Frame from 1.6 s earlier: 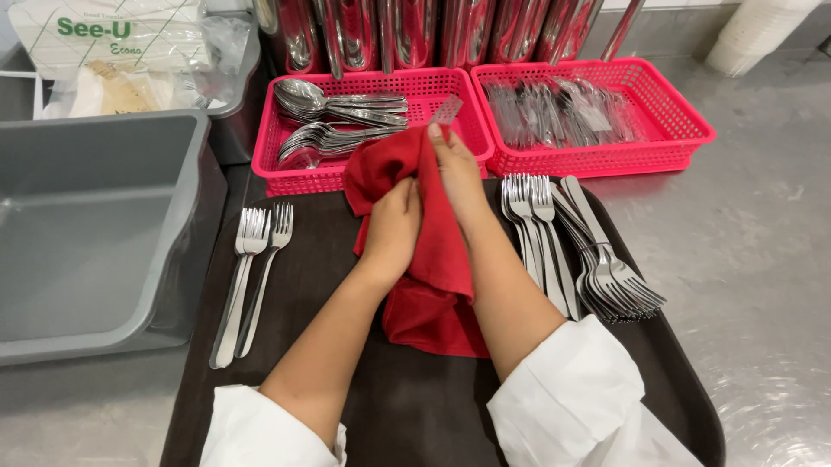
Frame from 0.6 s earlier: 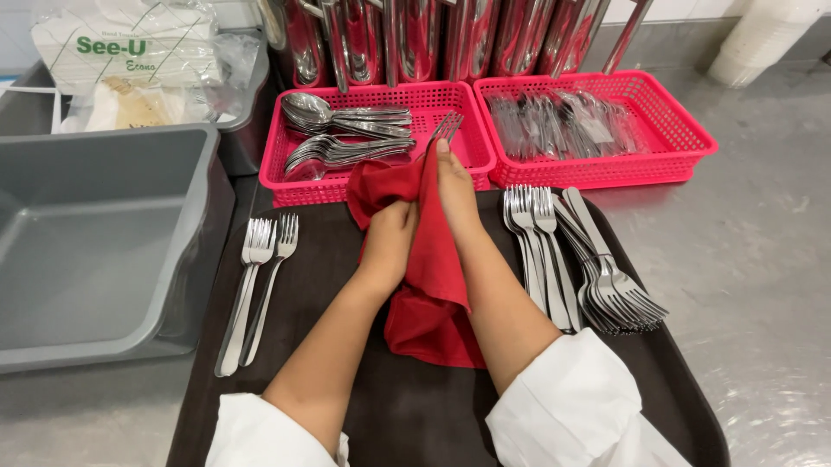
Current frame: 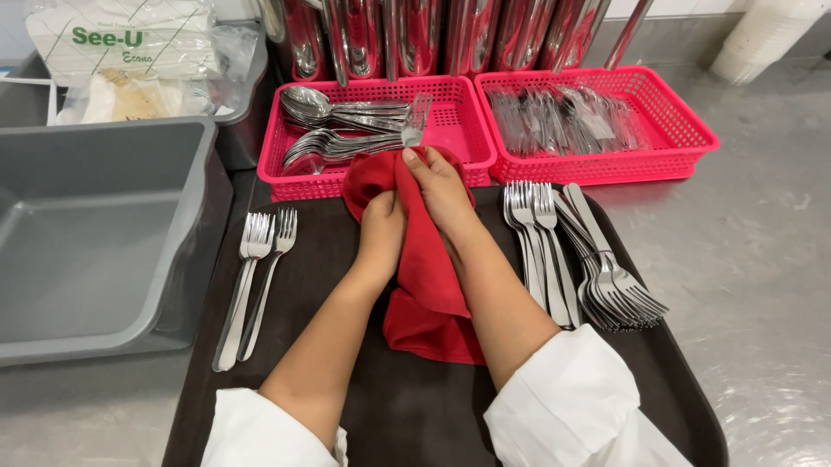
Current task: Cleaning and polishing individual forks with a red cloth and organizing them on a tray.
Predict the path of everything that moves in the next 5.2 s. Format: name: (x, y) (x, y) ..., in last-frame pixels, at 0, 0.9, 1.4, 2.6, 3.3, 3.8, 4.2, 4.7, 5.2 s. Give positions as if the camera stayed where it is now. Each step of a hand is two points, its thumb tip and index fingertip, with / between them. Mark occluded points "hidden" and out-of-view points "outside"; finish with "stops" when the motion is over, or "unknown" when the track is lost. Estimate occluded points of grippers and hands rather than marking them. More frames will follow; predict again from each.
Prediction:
red cloth: (423, 257) (421, 258) (423, 257) (432, 242) (445, 239) (426, 249) (429, 245) (431, 251) (429, 257)
silver fork: (410, 143) (417, 150) (384, 143) (447, 166) (437, 196) (425, 134) (443, 134) (433, 135) (429, 135)
left hand: (399, 189)/(415, 200) (399, 196)/(410, 209) (379, 175)/(403, 178) (423, 193)/(436, 210) (431, 199)/(440, 220) (405, 186)/(420, 199) (413, 190)/(423, 207) (409, 190)/(420, 210) (392, 159)/(382, 154)
right hand: (410, 153)/(407, 152) (417, 152)/(409, 151) (393, 153)/(394, 158) (460, 135)/(461, 136) (499, 134)/(484, 136) (419, 154)/(421, 145) (447, 144)/(441, 156) (432, 143)/(426, 143) (430, 141)/(420, 165)

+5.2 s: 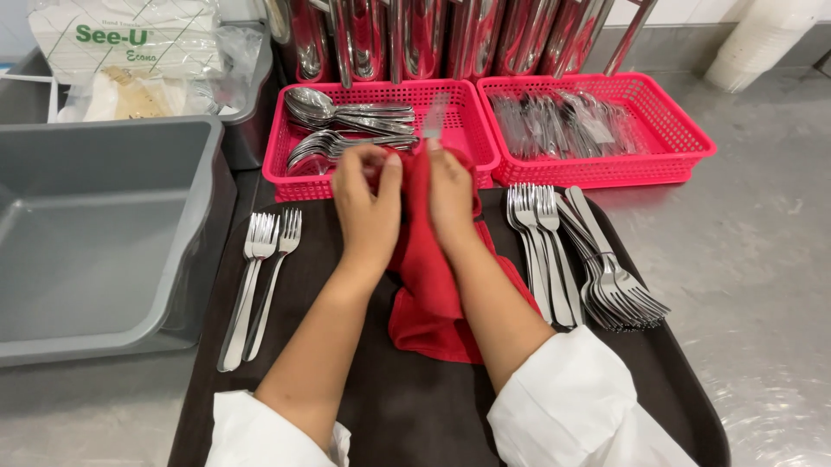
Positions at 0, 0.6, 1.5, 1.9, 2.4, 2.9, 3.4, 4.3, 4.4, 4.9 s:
red cloth: (428, 259) (432, 272) (425, 245) (420, 267) (421, 266) (467, 243) (461, 244) (480, 233) (471, 230) (443, 240)
silver fork: (430, 139) (354, 154) (344, 181) (387, 180) (430, 180) (464, 179) (460, 197) (448, 193) (439, 190) (454, 124)
left hand: (394, 162)/(384, 157) (320, 113)/(357, 114) (311, 98)/(350, 124) (353, 131)/(390, 156) (376, 143)/(423, 156) (456, 187)/(466, 189) (457, 195)/(469, 220) (433, 198)/(408, 223) (424, 196)/(397, 221) (443, 195)/(439, 230)
right hand: (430, 145)/(420, 168) (364, 170)/(360, 190) (460, 162)/(460, 160) (372, 167)/(370, 147) (392, 156)/(391, 161) (521, 114)/(485, 136) (512, 102)/(482, 137) (569, 103)/(527, 147) (552, 123)/(506, 163) (495, 121)/(450, 138)

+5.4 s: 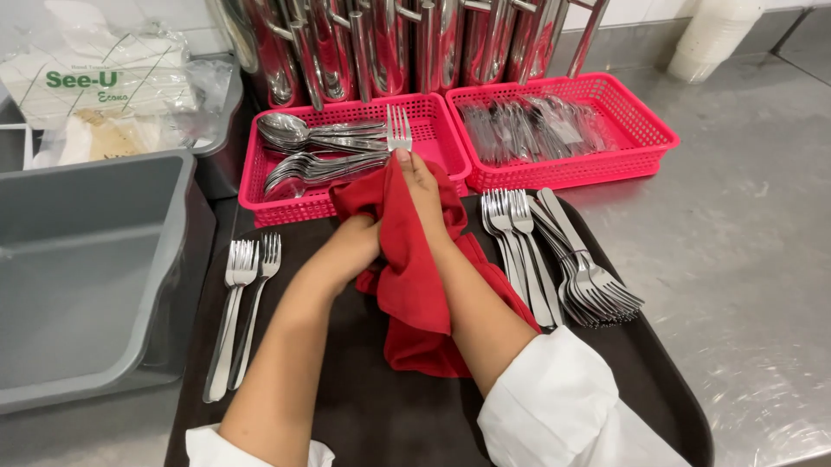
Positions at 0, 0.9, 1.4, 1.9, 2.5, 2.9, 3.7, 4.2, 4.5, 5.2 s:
silver fork: (401, 153) (269, 187) (242, 202) (250, 200) (331, 186) (263, 190) (340, 173) (191, 197) (342, 172) (322, 202)
left hand: (412, 228)/(412, 218) (213, 143)/(264, 150) (164, 144)/(219, 160) (166, 133)/(227, 150) (297, 145)/(355, 149) (174, 134)/(245, 136) (322, 151)/(380, 142) (16, 136)/(134, 118) (319, 141)/(379, 124) (265, 141)/(330, 129)
right hand: (401, 157)/(392, 154) (312, 218)/(331, 236) (302, 235)/(326, 243) (409, 170)/(405, 167) (347, 180)/(352, 228) (332, 199)/(343, 246) (363, 187)/(367, 216) (372, 186)/(378, 227) (407, 137)/(405, 170) (345, 193)/(354, 239)

